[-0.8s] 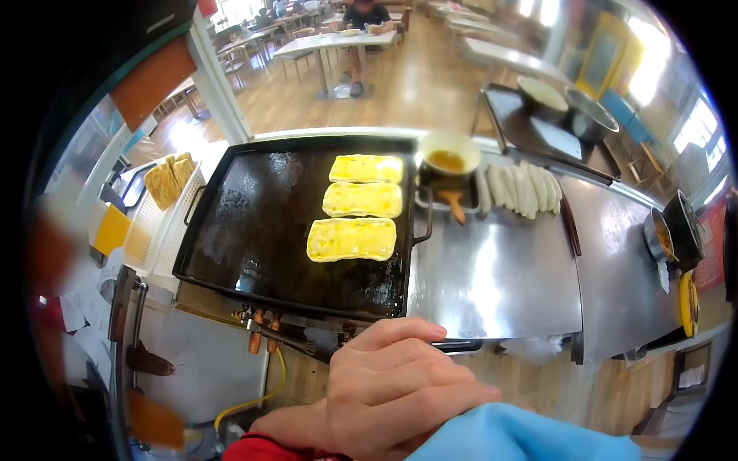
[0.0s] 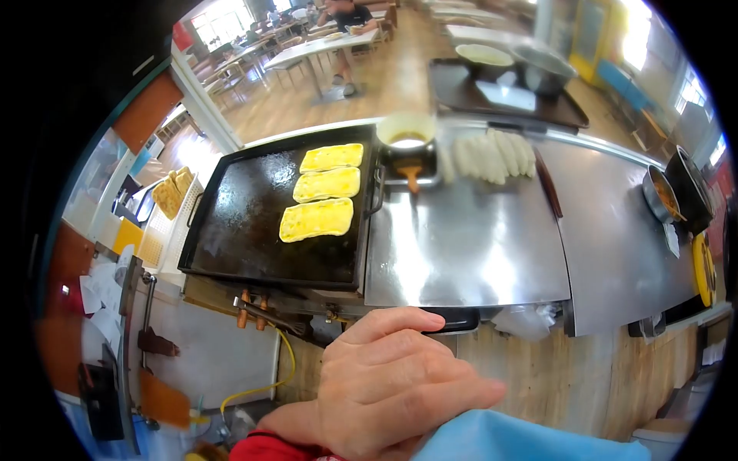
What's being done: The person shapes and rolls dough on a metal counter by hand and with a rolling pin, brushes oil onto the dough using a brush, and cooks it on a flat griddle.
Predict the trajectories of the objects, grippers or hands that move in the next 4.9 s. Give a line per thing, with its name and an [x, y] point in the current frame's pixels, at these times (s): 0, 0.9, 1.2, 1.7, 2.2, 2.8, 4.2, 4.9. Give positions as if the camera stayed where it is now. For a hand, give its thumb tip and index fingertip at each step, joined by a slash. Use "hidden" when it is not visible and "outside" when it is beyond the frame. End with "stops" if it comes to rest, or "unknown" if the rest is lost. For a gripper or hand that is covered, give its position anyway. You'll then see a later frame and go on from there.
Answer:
pale dough log: [447, 164] [447, 164] [447, 164] [447, 164] [447, 164] [447, 164] [482, 185] [480, 230]
left hand: [485, 406]/[485, 392] outside outside outside [492, 389]/[499, 374] [488, 236]/[495, 231] [447, 247]/[443, 228] [476, 247]/[466, 216]

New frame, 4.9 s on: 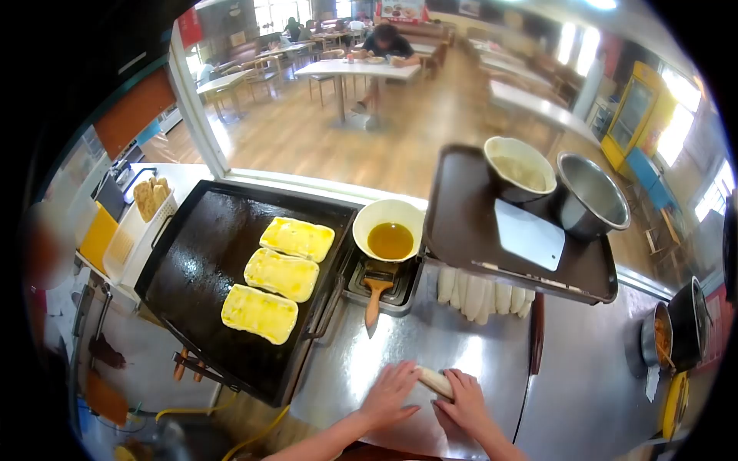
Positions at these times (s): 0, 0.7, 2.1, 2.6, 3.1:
pale dough log: [432, 380] hidden hidden [422, 399] [424, 404]
left hand: [418, 403]/[419, 370] [412, 406]/[423, 385] [433, 399]/[439, 376] [423, 386]/[422, 361] [415, 393]/[417, 366]
right hand: [437, 401]/[445, 376] [419, 401]/[432, 380] [420, 398]/[436, 373] [431, 385]/[444, 361] [441, 398]/[451, 372]

